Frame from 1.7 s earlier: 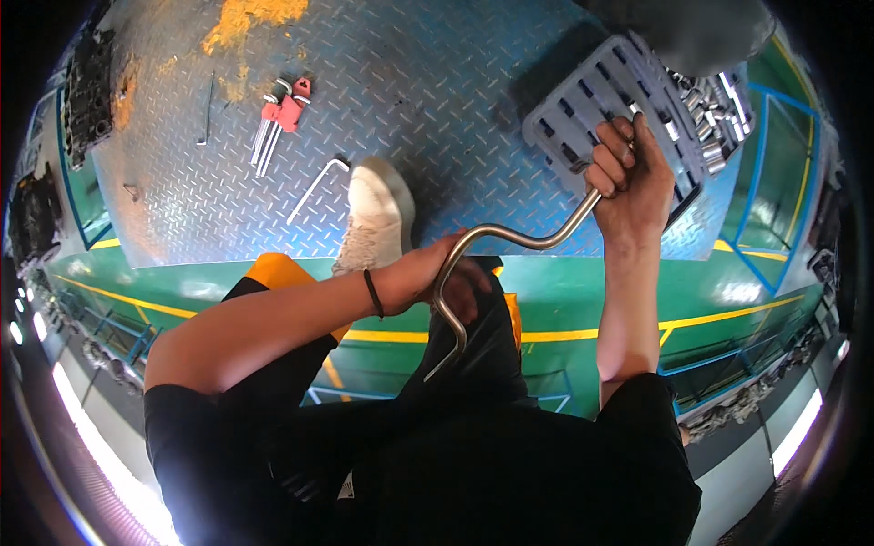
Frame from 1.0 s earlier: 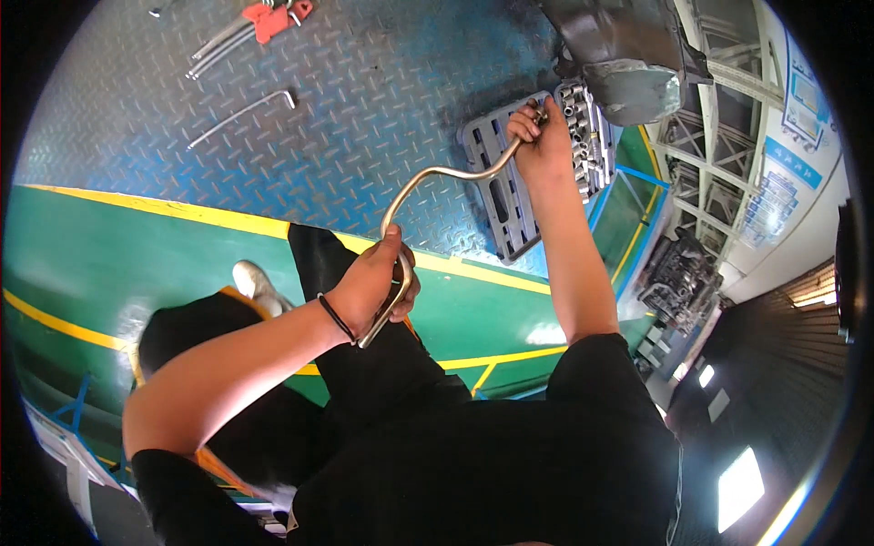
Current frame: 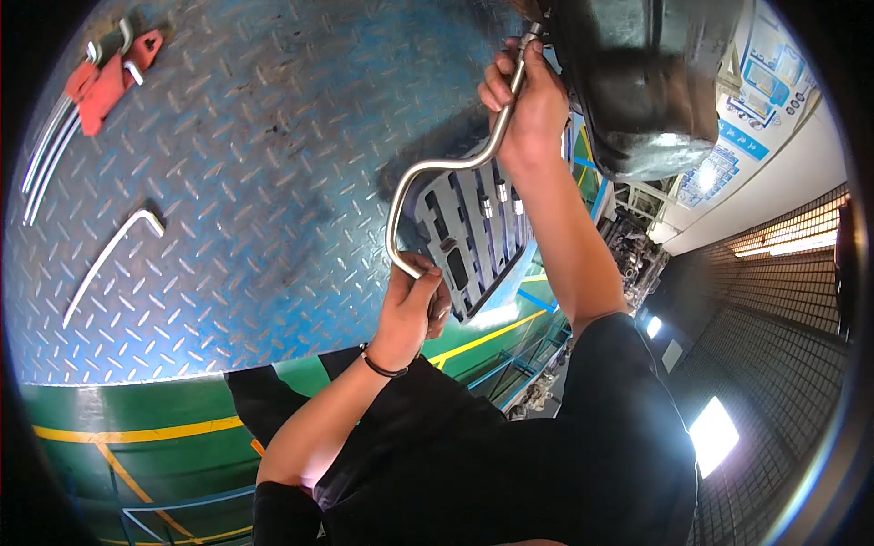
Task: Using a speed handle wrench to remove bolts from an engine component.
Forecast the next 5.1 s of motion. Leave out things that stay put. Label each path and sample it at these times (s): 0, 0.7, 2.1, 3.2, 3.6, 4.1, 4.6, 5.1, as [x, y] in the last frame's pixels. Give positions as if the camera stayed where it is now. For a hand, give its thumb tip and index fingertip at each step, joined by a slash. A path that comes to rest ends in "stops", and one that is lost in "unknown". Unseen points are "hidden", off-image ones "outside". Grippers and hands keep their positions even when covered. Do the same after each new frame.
chrome speed handle wrench: [407, 177] [422, 162] [565, 225] [547, 245] [469, 227] [485, 220] [574, 226] [590, 234]
left hand: [433, 274]/[429, 271] [441, 252]/[440, 251] [514, 328]/[507, 305] [539, 326]/[524, 361] [529, 313]/[537, 350] [521, 297]/[524, 330] [582, 325]/[582, 366] [538, 319]/[555, 356]
right hand: [538, 48]/[513, 52] [546, 41]/[524, 41] [592, 156]/[554, 191] [559, 154]/[564, 181] [421, 155]/[414, 184] [446, 167]/[434, 187] [525, 178]/[516, 192] [559, 170]/[554, 191]

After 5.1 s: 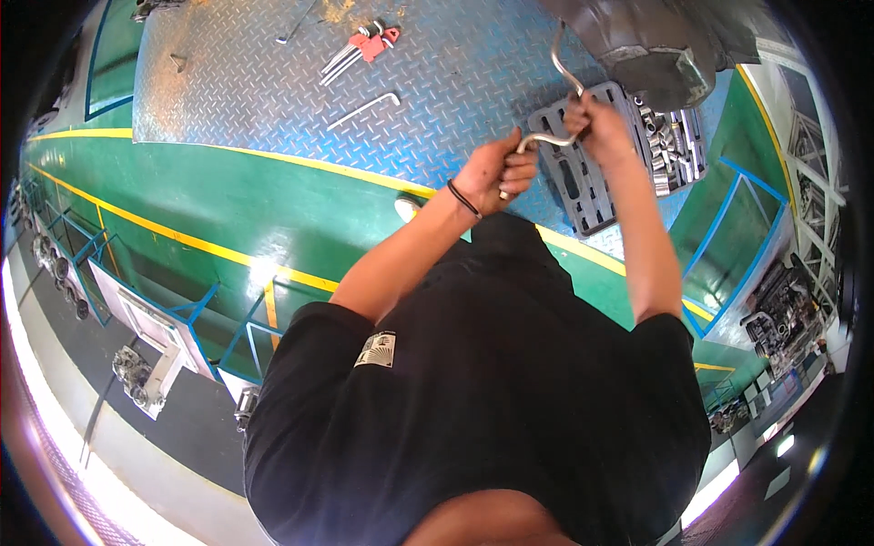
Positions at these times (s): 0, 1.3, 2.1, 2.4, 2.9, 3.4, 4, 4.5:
chrome speed handle wrench: [579, 112] [509, 83] [570, 111] [487, 61] [532, 101] [554, 89] [545, 78] [501, 117]
left hand: [521, 130]/[530, 151] [531, 138]/[537, 158] [515, 122]/[525, 139] [509, 114]/[515, 133] [526, 139]/[533, 158] [517, 132]/[513, 151] [477, 104]/[472, 122] [449, 145]/[455, 168]
right hand: [576, 87]/[571, 97] [512, 54]/[502, 67] [572, 93]/[562, 93] [480, 47]/[486, 50] [523, 79]/[516, 92] [564, 59]/[556, 66] [559, 56]/[555, 67] [511, 90]/[503, 106]

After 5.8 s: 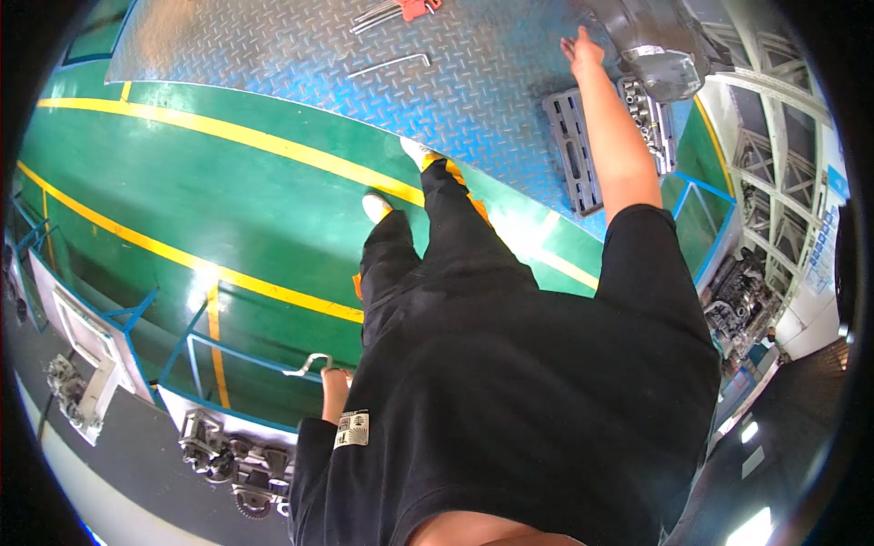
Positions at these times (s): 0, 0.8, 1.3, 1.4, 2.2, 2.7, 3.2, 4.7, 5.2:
chrome speed handle wrench: [322, 358] [309, 307] [302, 278] [293, 265] [338, 289] [347, 283] stops
small metal socket: hidden [531, 38] [523, 213] [534, 249] [546, 300] [545, 310] [546, 301] stops
left hand: [347, 372]/[345, 380] [322, 339]/[331, 344] [321, 317]/[314, 319] [311, 311]/[304, 311] [351, 330]/[345, 324] [357, 323]/[352, 317] [355, 318]/[349, 312] [362, 323]/[358, 318] [361, 320]/[356, 316]
right hand: [577, 30]/[573, 37] [538, 18]/[530, 29] [522, 190]/[519, 196] [536, 229]/[532, 235] [557, 290]/[552, 291] [556, 300]/[549, 301] [557, 293]/[551, 292] [556, 289]/[551, 286] [557, 287]/[551, 285]

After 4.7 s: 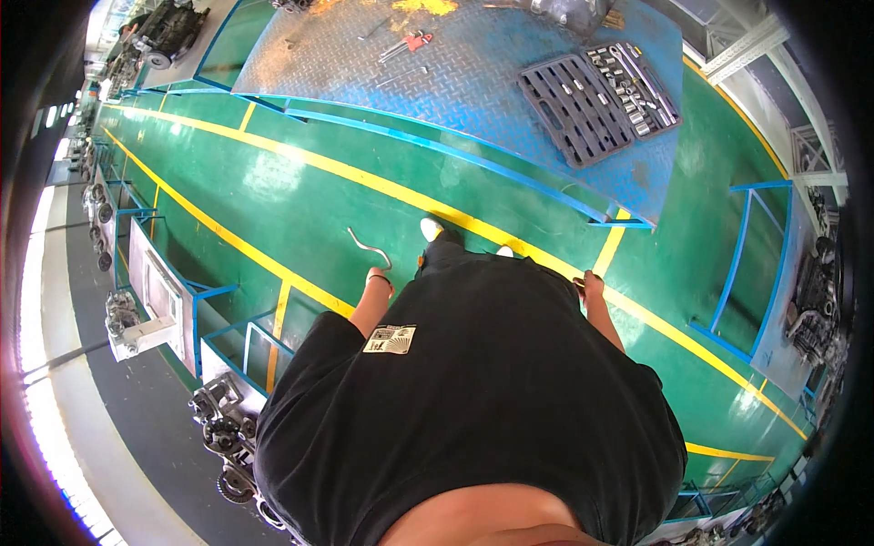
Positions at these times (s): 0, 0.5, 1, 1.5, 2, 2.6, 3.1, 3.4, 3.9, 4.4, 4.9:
chrome speed handle wrench: [380, 251] [378, 248] [380, 246] [382, 248] [383, 246] [385, 243] [382, 239] [382, 238] [376, 237] [339, 202] [317, 194]
small metal socket: [579, 283] [579, 281] [578, 278] [579, 279] [578, 276] [578, 278] [580, 278] [579, 278] [564, 266] [547, 206] [514, 129]
left hand: [385, 294]/[383, 290] [384, 288]/[381, 286] [384, 287]/[382, 286] [386, 289]/[384, 287] [388, 287]/[386, 284] [387, 282]/[384, 281] [385, 278]/[382, 277] [384, 278]/[383, 275] [379, 262]/[378, 263] [345, 218]/[349, 229] [318, 213]/[329, 226]
right hand: [588, 271]/[585, 272] [588, 268]/[584, 270] [587, 267]/[584, 270] [587, 268]/[584, 270] [586, 266]/[583, 268] [586, 268]/[583, 271] [587, 267]/[584, 269] [587, 268]/[584, 269] [577, 255]/[580, 258] [544, 208]/[556, 210] [521, 146]/[530, 141]

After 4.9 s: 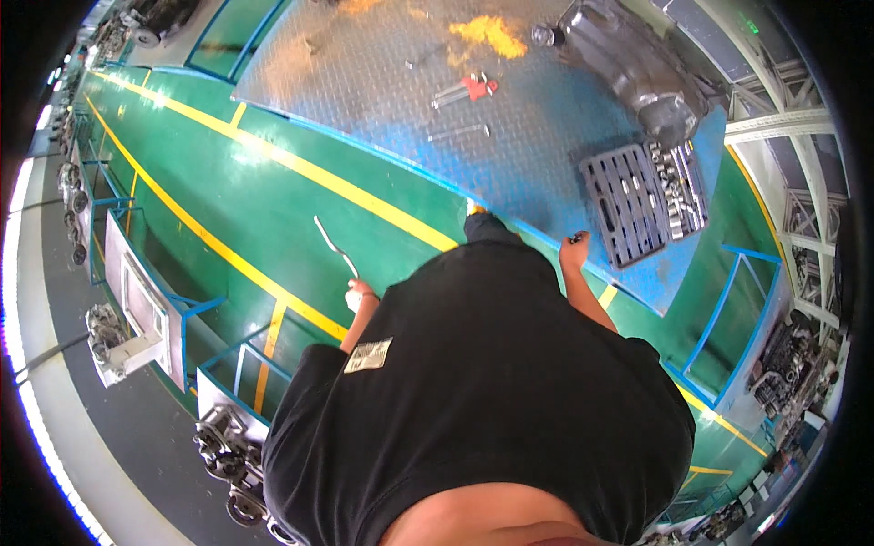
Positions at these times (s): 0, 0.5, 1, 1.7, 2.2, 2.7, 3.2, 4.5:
chrome speed handle wrench: [344, 258] [326, 221] [348, 196] [363, 285] [356, 286] [364, 264] [363, 262] [405, 296]
engine block with black oil pan: [639, 66] [639, 66] [639, 66] [639, 66] [634, 63] [635, 89] [604, 68] [604, 68]
open grey socket set case: [643, 201] [643, 201] [643, 201] [643, 201] [643, 201] [643, 201] [635, 192] [660, 216]
small metal socket: [576, 238] [558, 168] stops
left hand: [348, 283]/[358, 294] [337, 247]/[324, 261] [338, 219]/[344, 240] [371, 312]/[365, 314] [374, 329]/[366, 328] [369, 312]/[362, 307] [364, 306]/[355, 297] [419, 337]/[407, 334]
right hand: [568, 237]/[577, 234] [551, 178]/[559, 172] [551, 184]/[565, 177] [655, 157]/[668, 156] [668, 74]/[680, 70] [672, 70]/[687, 69] [590, 243]/[604, 228] [652, 241]/[652, 233]

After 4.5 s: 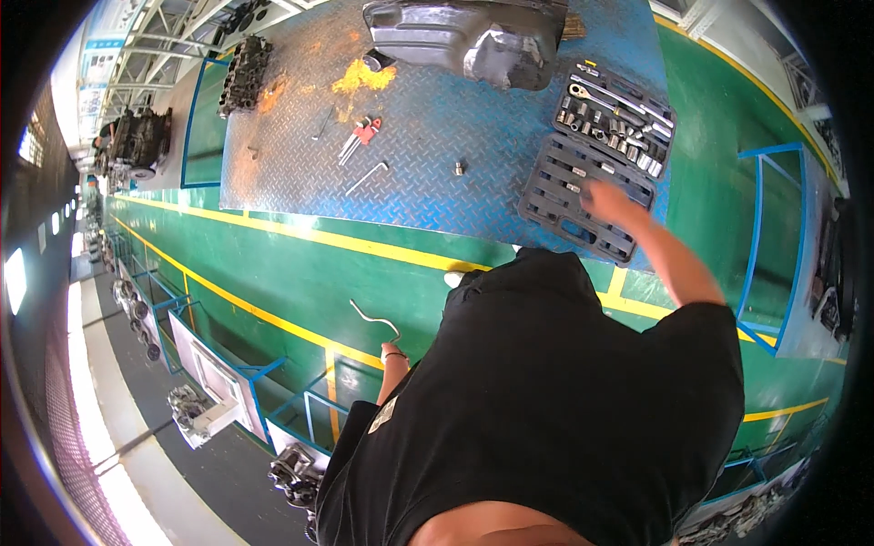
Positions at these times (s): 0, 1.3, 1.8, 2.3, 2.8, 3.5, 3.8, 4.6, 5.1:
chrome speed handle wrench: [386, 321] [403, 338] [404, 350] [400, 335] [409, 331] [409, 329] [401, 343] [386, 411] [392, 358]
engine block with black oil pan: [471, 30] [492, 40] [496, 45] [488, 38] [482, 38] [471, 46] [469, 58] [460, 89] [437, 71]
left hand: [406, 354]/[397, 353] [405, 358]/[419, 367] [406, 364]/[419, 372] [403, 351]/[418, 362] [409, 347]/[424, 360] [410, 349]/[425, 359] [402, 365]/[417, 374] [383, 426]/[395, 435] [387, 382]/[396, 395]
right hand: [587, 201]/[587, 190] [486, 32]/[502, 3] [498, 18]/[507, 2] [497, 22]/[507, 8] [491, 32]/[500, 11] [484, 52]/[488, 32] [486, 96]/[479, 73] [480, 109]/[469, 88] [478, 111]/[468, 89]

